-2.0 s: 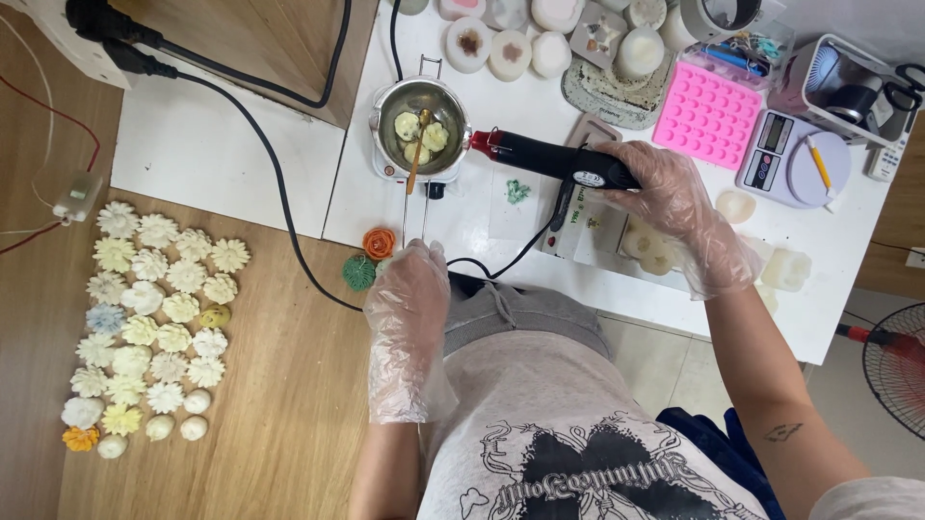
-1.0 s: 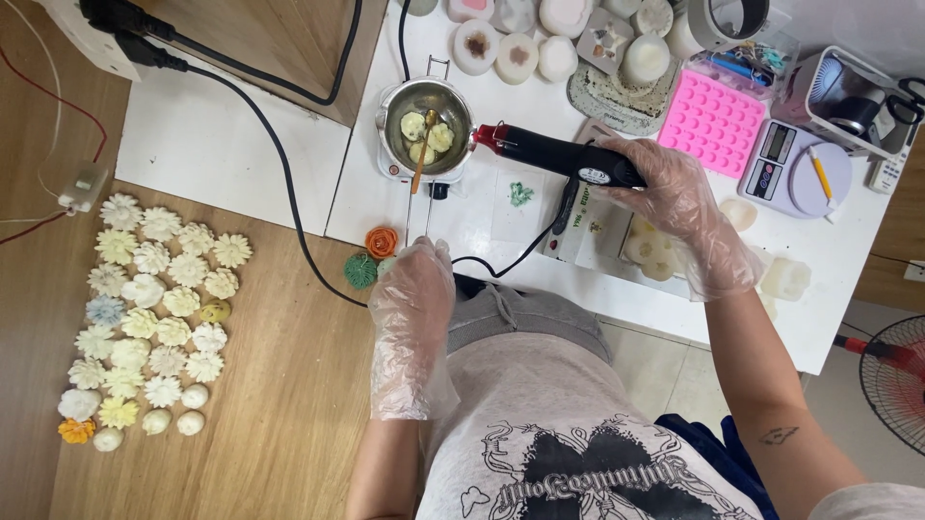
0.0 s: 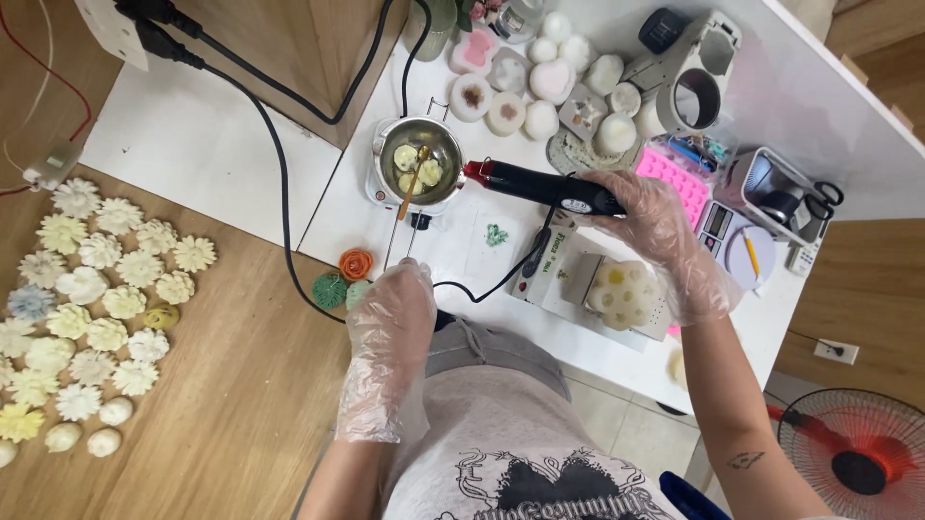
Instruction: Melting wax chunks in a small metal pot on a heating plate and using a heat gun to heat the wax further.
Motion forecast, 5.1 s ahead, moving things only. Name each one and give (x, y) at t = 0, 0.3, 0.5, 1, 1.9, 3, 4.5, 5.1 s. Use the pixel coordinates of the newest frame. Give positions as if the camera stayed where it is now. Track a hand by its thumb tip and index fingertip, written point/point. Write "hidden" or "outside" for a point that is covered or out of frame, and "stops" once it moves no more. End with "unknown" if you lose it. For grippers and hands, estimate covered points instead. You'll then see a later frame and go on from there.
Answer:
black heat gun with red nozzle: (542, 188) (548, 186) (545, 190) (549, 198) (557, 209) (557, 182) (549, 170) (547, 171)
small metal pot with wire handle: (419, 162) (417, 159) (420, 160) (429, 161) (437, 162) stops
left hand: (423, 269)/(411, 290) (420, 273)/(415, 286) (417, 278)/(417, 287) (428, 278)/(423, 289) (440, 277)/(423, 293) (445, 289)/(437, 295) (454, 282)/(441, 298) (456, 281)/(443, 298)
right hand: (584, 223)/(583, 175) (589, 224)/(588, 174) (586, 225)/(586, 177) (589, 234)/(592, 184) (592, 245)/(595, 195) (591, 208)/(586, 157) (569, 203)/(566, 157) (568, 201)/(565, 155)

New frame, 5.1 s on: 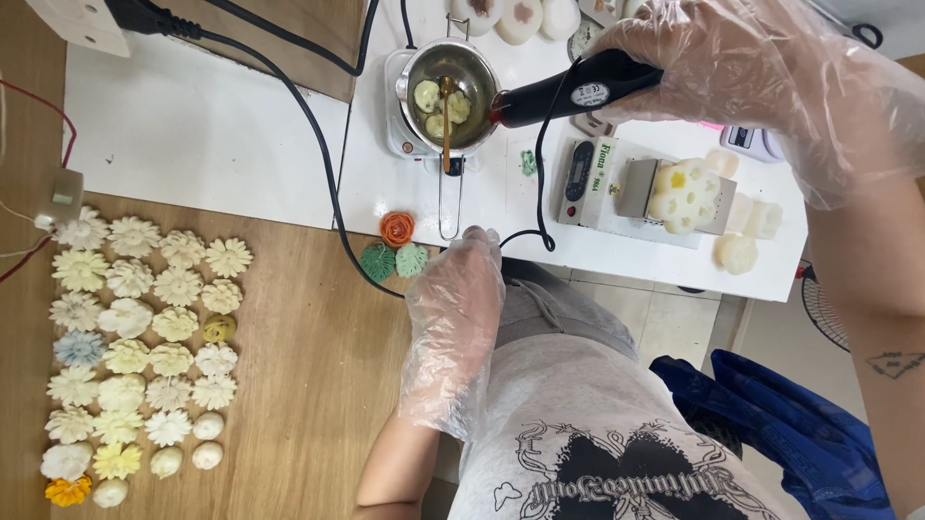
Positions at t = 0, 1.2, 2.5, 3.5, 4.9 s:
black heat gun with red nozzle: (574, 90) (579, 66) (552, 54) (554, 50) (550, 81)
left hand: (490, 241)/(477, 260) (487, 238)/(476, 259) (489, 240)/(477, 256) (491, 237)/(477, 257) (456, 234)/(411, 233)
right hand: (604, 124)/(594, 66) (616, 103)/(604, 38) (585, 89)/(583, 9) (584, 88)/(587, 12) (568, 131)/(591, 78)

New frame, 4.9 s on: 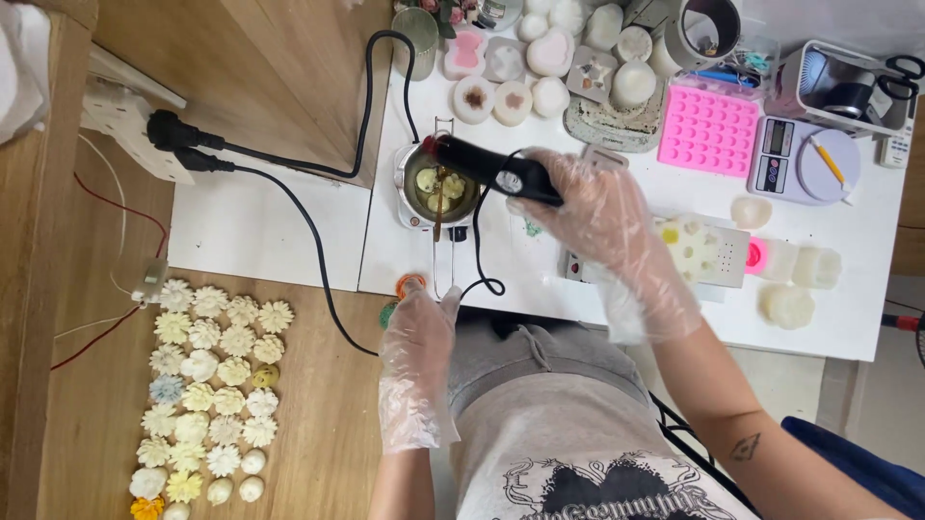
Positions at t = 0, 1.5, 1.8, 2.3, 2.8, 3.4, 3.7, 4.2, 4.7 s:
black heat gun with red nozzle: (491, 168) (482, 207) (475, 208) (478, 203) (482, 187) (485, 176) (499, 185) (506, 201) (513, 180)
left hand: (454, 292)/(418, 293) (466, 281)/(440, 278) (456, 288)/(444, 276) (465, 273)/(438, 280) (455, 275)/(434, 279) (401, 273)/(385, 269) (382, 258)/(368, 279) (365, 247)/(353, 279) (366, 253)/(358, 237)
right hand: (514, 204)/(527, 160) (503, 243)/(523, 200) (497, 245)/(515, 201) (496, 236)/(519, 195) (493, 229)/(518, 193) (508, 213)/(520, 173) (520, 221)/(532, 181) (531, 226)/(530, 187) (542, 207)/(541, 162)

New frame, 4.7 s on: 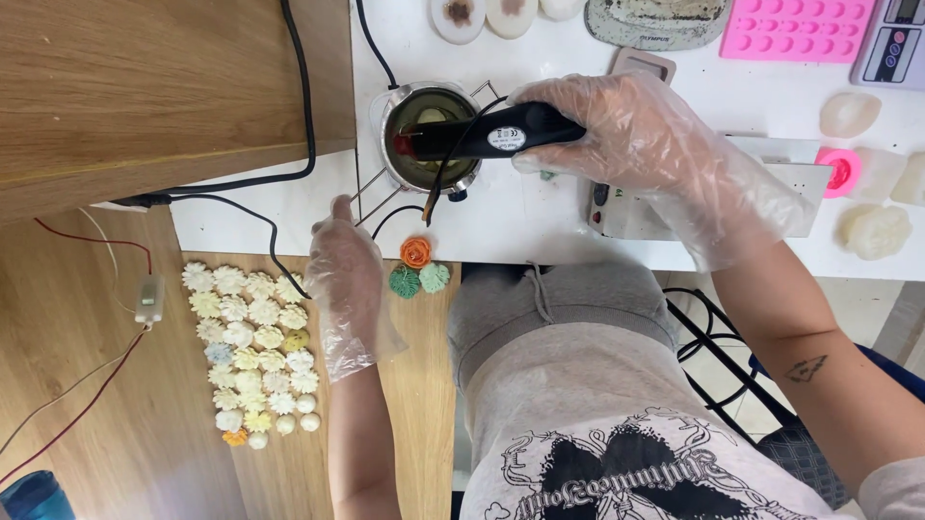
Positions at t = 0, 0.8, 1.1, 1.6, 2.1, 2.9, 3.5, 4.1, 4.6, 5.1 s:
black heat gun with red nozzle: (487, 134) (491, 138) (489, 121) (479, 109) (447, 91) (390, 119) (400, 116) (416, 109) (437, 88) (420, 119)
small metal pot with wire handle: (432, 137) (432, 131) (432, 130) (432, 129) (428, 136) (421, 140) (420, 154) (400, 151) stops
small gold spoon with wooden handle: (435, 185) (435, 185) (435, 185) (435, 185) (435, 185) (435, 185) (435, 185) (425, 142) (441, 140) (463, 152)
left hand: (353, 225)/(342, 208) (349, 204)/(343, 227) (350, 205)/(342, 242) (351, 205)/(340, 236) (344, 196)/(342, 226) (336, 185)/(339, 211) (345, 199)/(323, 195) (415, 165)/(430, 188) (453, 142)/(478, 162) (485, 165)/(504, 188)
right hand: (527, 165)/(522, 102) (532, 165)/(526, 104) (527, 154)/(525, 88) (521, 144)/(522, 76) (481, 116)/(480, 49) (428, 139)/(415, 81) (436, 134)/(424, 79) (453, 126)/(444, 74) (463, 103)/(471, 60) (455, 134)/(426, 74)

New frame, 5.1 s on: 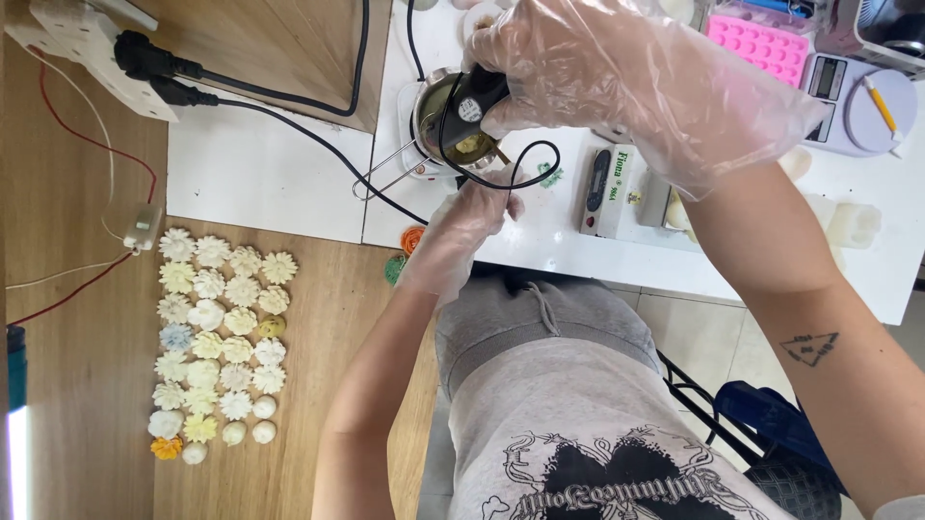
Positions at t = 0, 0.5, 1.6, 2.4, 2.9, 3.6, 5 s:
black heat gun with red nozzle: (471, 105) (486, 130) (534, 272) (530, 278) (532, 275) (514, 274) (573, 202)
small metal pot with wire handle: (454, 121) (454, 121) (454, 121) (477, 114) (476, 117) (467, 122) (476, 121)
left hand: (514, 163)/(523, 190) (509, 210)/(510, 207) (410, 241)/(339, 198) (435, 237)/(408, 238) (452, 244)/(423, 267) (457, 251)/(433, 284) (426, 234)/(389, 253)
right hand: (499, 125)/(485, 68) (518, 140)/(503, 93) (583, 306)/(559, 305) (576, 320)/(537, 349) (574, 314)/(543, 322) (558, 312)/(532, 323) (607, 245)/(622, 202)

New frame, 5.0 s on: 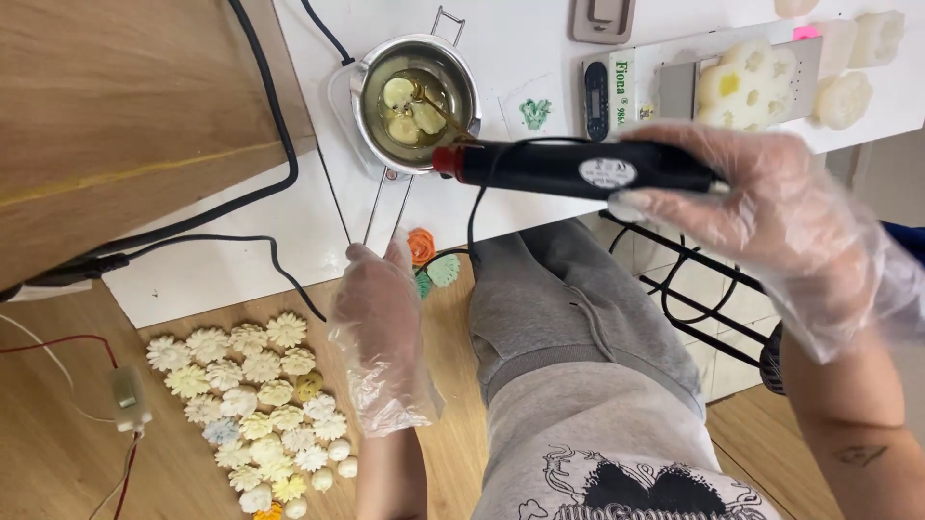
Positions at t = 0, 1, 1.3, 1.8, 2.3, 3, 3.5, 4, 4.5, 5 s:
black heat gun with red nozzle: (571, 166) hidden hidden hidden hidden outside (268, 355) (240, 287) (198, 301) (198, 301)
small metal pot with wire handle: (416, 105) (425, 129) (420, 123) (417, 130) (413, 194) (413, 194) (413, 194) (413, 194) (413, 194) (394, 172)
left hand: (402, 242)/(370, 275) (394, 259)/(356, 274) (396, 263)/(359, 290) (391, 248)/(372, 286) (329, 282)/(310, 323) (376, 354)/(363, 361) (438, 322)/(428, 303) (364, 324)/(334, 299) (378, 322)/(378, 314) (420, 243)/(348, 220)
right hand: (632, 212)/(631, 145) (507, 120)/(483, 77) (558, 81)/outside (595, 127)/(592, 53) (602, 144)/(577, 171) (464, 295)/(445, 287) (352, 211)/(354, 237) (325, 159)/(316, 187) (365, 193)/(353, 204) (375, 265)/(348, 244)

